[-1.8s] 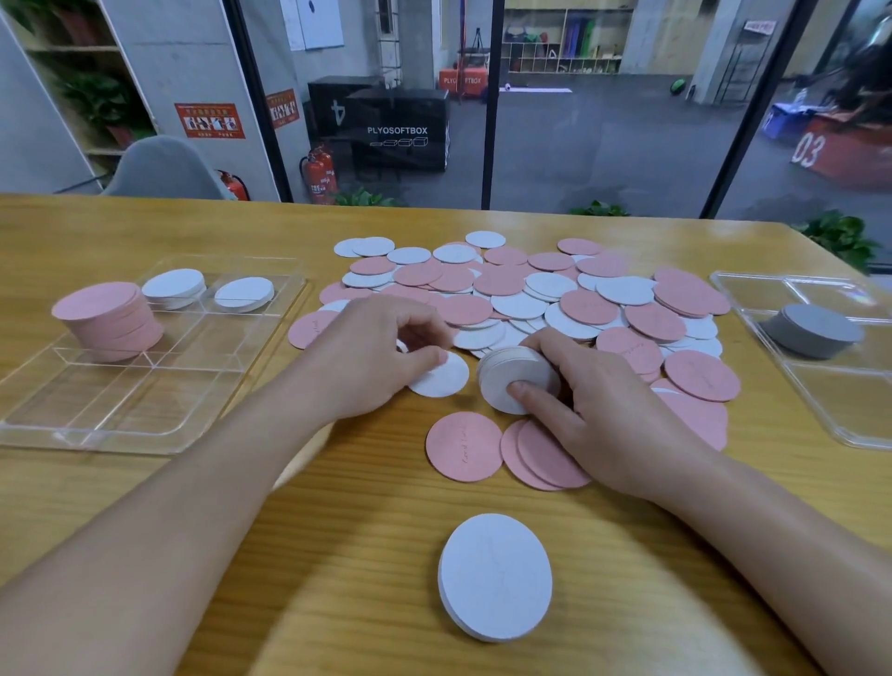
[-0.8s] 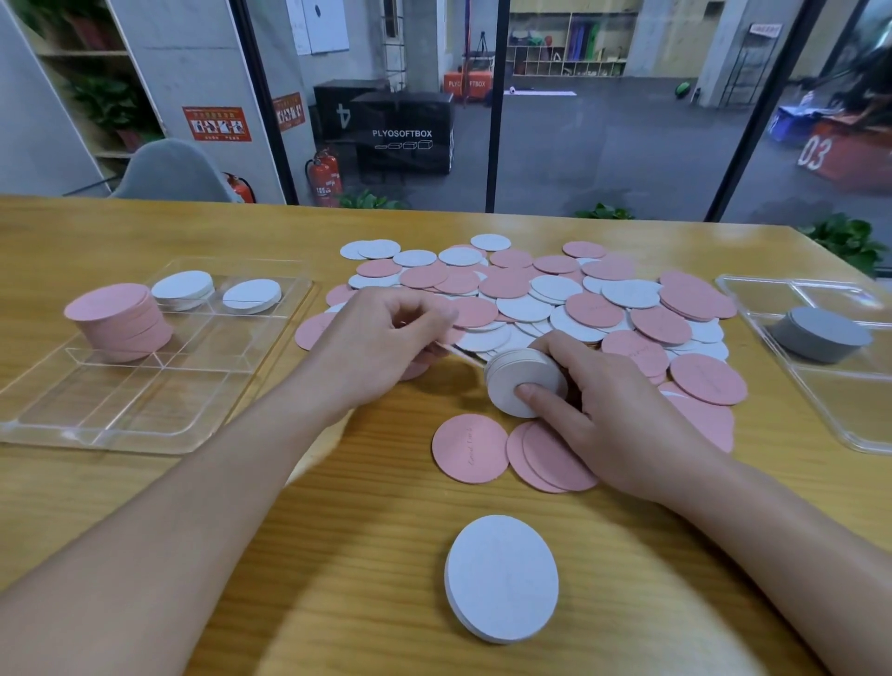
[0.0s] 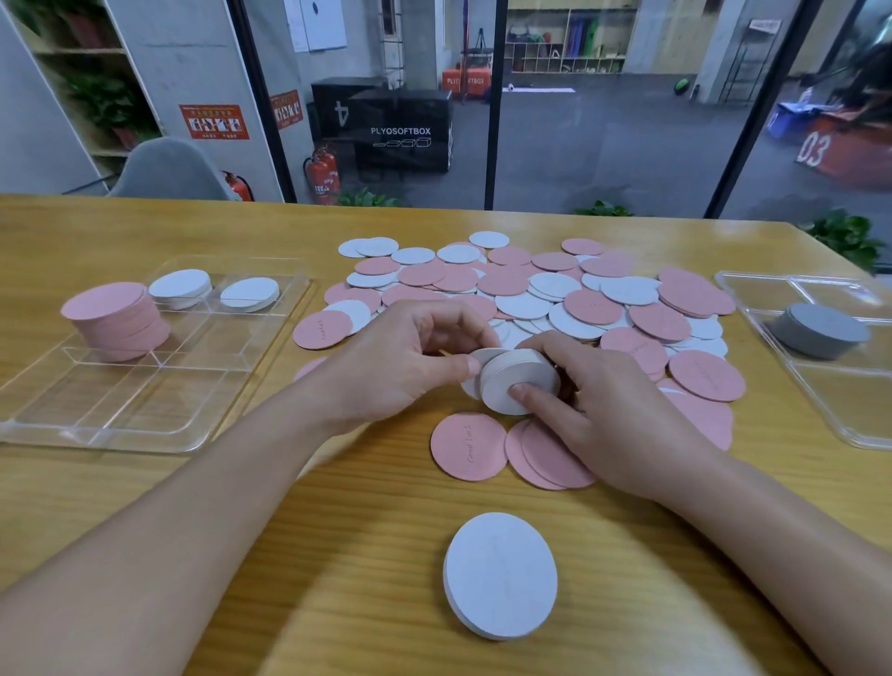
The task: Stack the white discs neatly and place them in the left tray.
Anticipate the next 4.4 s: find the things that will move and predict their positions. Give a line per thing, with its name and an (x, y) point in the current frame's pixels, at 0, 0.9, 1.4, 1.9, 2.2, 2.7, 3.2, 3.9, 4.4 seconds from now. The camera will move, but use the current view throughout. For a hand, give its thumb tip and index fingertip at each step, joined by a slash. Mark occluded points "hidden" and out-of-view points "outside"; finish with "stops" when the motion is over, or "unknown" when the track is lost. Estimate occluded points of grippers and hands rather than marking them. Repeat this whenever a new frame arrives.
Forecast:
small stack of white discs: (519, 382) (515, 357) (514, 522) (500, 553) stops
left hand: (474, 368)/(486, 353) (488, 357)/(469, 370) (461, 486)/(457, 514) (467, 521)/(464, 559) (454, 409)/(451, 437) (526, 311)/(520, 293) (515, 307)/(520, 298) (487, 357)/(486, 340) (495, 353)/(488, 344)
right hand: (522, 390)/(528, 378) (535, 363)/(537, 341) (556, 519)/(551, 504) (536, 541)/(545, 530) (545, 468)/(552, 479) (543, 325)/(540, 309) (543, 307)/(537, 294) (556, 361)/(551, 322) (550, 372)/(554, 334)

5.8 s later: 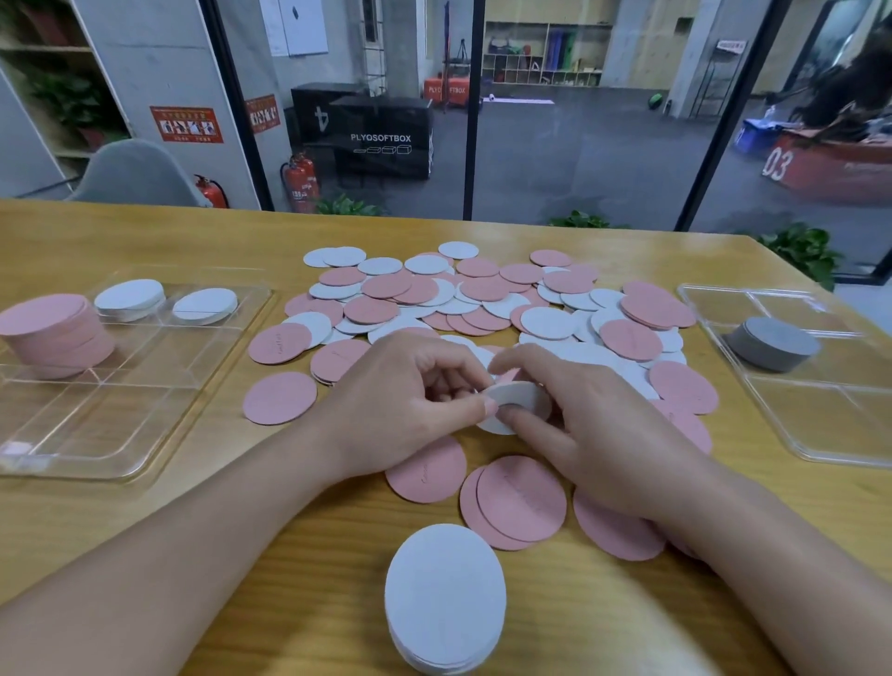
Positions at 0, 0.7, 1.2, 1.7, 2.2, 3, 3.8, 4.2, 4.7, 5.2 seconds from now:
white disc: hidden (448, 368) (458, 363) (472, 383) hidden hidden hidden hidden hidden hidden
white disc: hidden hidden hidden hidden (458, 357) (456, 367) (488, 391) hidden hidden hidden
white disc: hidden hidden hidden hidden hidden hidden hidden (482, 372) (454, 358) (466, 398)
left hand: (483, 403)/(483, 403) (445, 359)/(439, 345) (438, 328)/(434, 350) (439, 372)/(439, 379) (434, 350)/(457, 338) (468, 386)/(456, 350) (448, 374)/(487, 382) (483, 376)/(475, 364) (441, 342)/(442, 345) (458, 371)/(474, 384)
right hand: (507, 416)/(499, 388) (508, 410)/(536, 418) (510, 407)/(541, 416) (511, 406)/(520, 399) (509, 416)/(534, 418) (504, 414)/(523, 413) (507, 418)/(517, 416) (504, 416)/(524, 421) (506, 414)/(532, 420) (504, 415)/(504, 396)

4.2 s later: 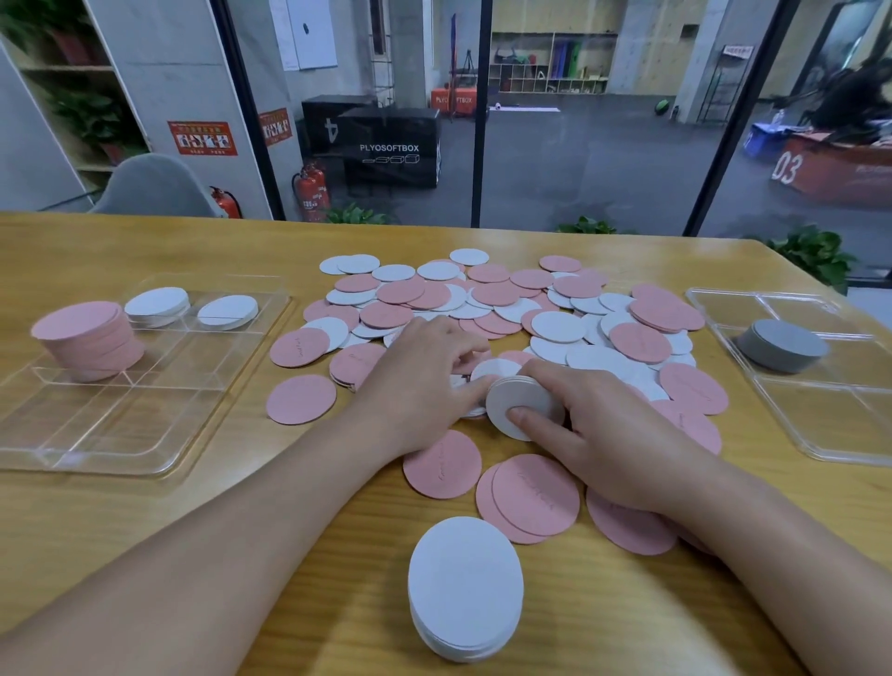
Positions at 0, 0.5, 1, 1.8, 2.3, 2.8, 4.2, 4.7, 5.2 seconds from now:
white disc: (495, 374) (469, 360) (481, 398) hidden hidden hidden hidden hidden hidden
white disc: hidden hidden hidden hidden hidden hidden (439, 386) (436, 379) (449, 365)
left hand: (496, 378)/(488, 366) (457, 345)/(457, 348) (473, 372)/(489, 384) (458, 383)/(473, 358) (440, 365)/(439, 353) (450, 378)/(449, 334) (442, 399)/(441, 362) (444, 371)/(449, 335) (444, 356)/(430, 350)
right hand: (517, 415)/(537, 420) (519, 414)/(545, 419) (518, 414)/(518, 396) (514, 419)/(528, 420) (514, 418)/(534, 422) (514, 418)/(535, 421) (508, 426)/(519, 423) (510, 424)/(513, 415) (513, 422)/(524, 417)

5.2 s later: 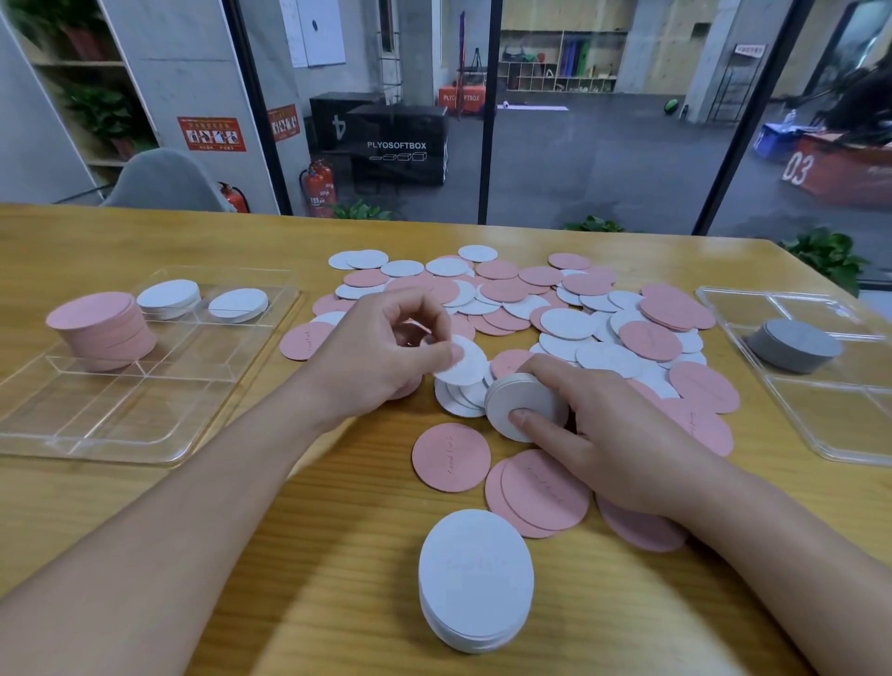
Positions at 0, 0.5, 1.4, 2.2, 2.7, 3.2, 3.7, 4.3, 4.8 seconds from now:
white disc: (459, 360) (474, 385) hidden hidden hidden hidden hidden hidden hidden
white disc: hidden hidden (456, 369) (428, 330) (466, 345) (493, 385) hidden hidden hidden
white disc: hidden hidden hidden (467, 373) (467, 373) (466, 372) (466, 370) (455, 355) (458, 355)
left hand: (454, 350)/(440, 345) (463, 361)/(464, 360) (476, 393)/(466, 345) (426, 302)/(429, 315) (451, 343)/(447, 316) (472, 362)/(485, 365) (467, 360)/(460, 341) (459, 357)/(445, 324) (450, 349)/(452, 327)
right hand: (523, 417)/(534, 412) (525, 411)/(529, 382) (526, 414)/(533, 408) (526, 414)/(531, 408) (525, 416)/(527, 407) (524, 415)/(527, 389) (519, 415)/(524, 413) (517, 412)/(518, 388) (520, 412)/(519, 390)

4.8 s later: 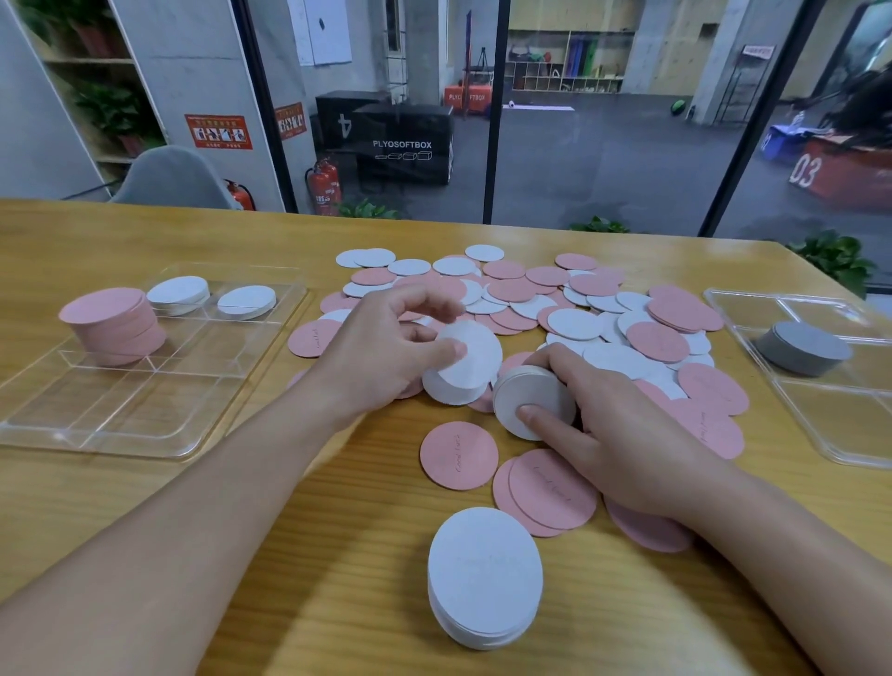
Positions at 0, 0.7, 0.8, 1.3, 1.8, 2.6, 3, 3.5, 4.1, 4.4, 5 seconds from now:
small stack of white discs: (534, 403) (530, 402) (530, 402) (530, 404) (530, 404) (531, 402) (528, 402) (522, 401) (514, 407) (491, 545) (486, 557)
white disc: (467, 354) (500, 384) hidden hidden hidden hidden hidden hidden hidden hidden hidden
white disc: hidden hidden (461, 384) (455, 376) (465, 356) (483, 386) hidden hidden hidden hidden hidden
left hand: (458, 347)/(461, 325) (481, 371)/(498, 380) (470, 362)/(485, 366) (473, 399)/(466, 360) (460, 326)/(465, 335) (469, 359)/(474, 362) (467, 386)/(497, 386) (499, 396)/(498, 388) (476, 389)/(453, 401) (453, 520)/(464, 538) (454, 371)/(454, 388)
right hand: (528, 411)/(528, 389) (527, 418)/(522, 399) (526, 417)/(523, 402) (524, 416)/(522, 402) (525, 419)/(526, 408) (526, 415)/(523, 397) (525, 420)/(528, 407) (517, 417)/(519, 397) (556, 395)/(551, 395) (531, 522)/(524, 527) (575, 396)/(568, 403)

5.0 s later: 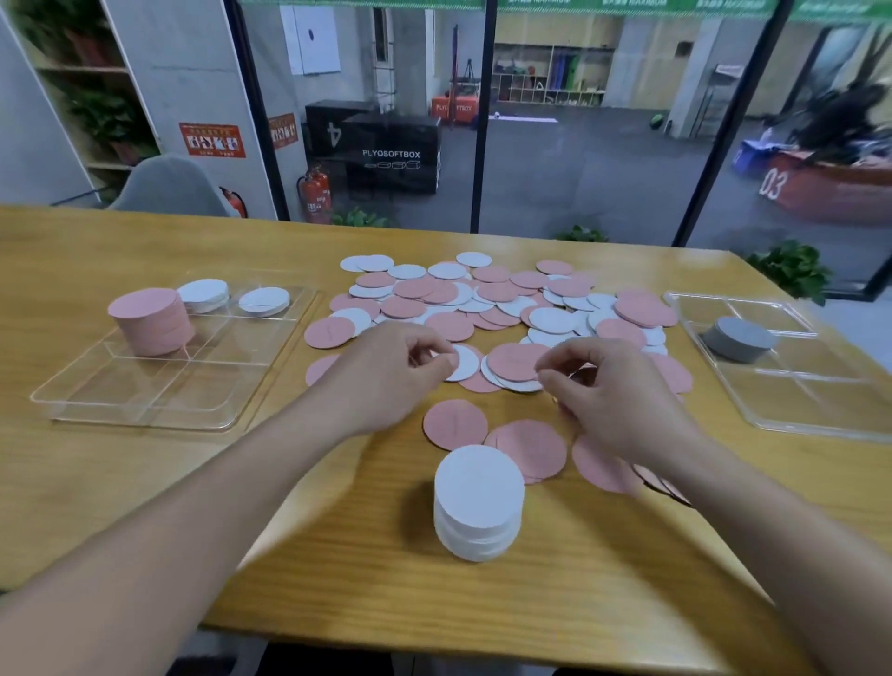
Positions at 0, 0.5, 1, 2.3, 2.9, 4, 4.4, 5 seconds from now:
pink disc: (516, 361) (514, 357) (497, 333) hidden hidden hidden hidden hidden
small stack of white discs: hidden hidden hidden (541, 362) (522, 377) (529, 368) (514, 376) (515, 377)
white disc: (457, 362) (457, 362) (457, 362) (457, 362) hidden (483, 360) (500, 366) hidden
left hand: (452, 354)/(452, 368) (543, 381)/(509, 327) (502, 351)/(463, 269) (472, 344)/(468, 338) (487, 369)/(495, 364) (464, 362)/(476, 325) (473, 358)/(493, 345) (448, 345)/(460, 330)
right hand: (549, 374)/(543, 379) (539, 361)/(533, 358) (527, 369)/(531, 364) (547, 364)/(554, 364) (523, 385)/(528, 388) (530, 370)/(537, 371) (517, 385)/(515, 378) (517, 383)/(525, 388)

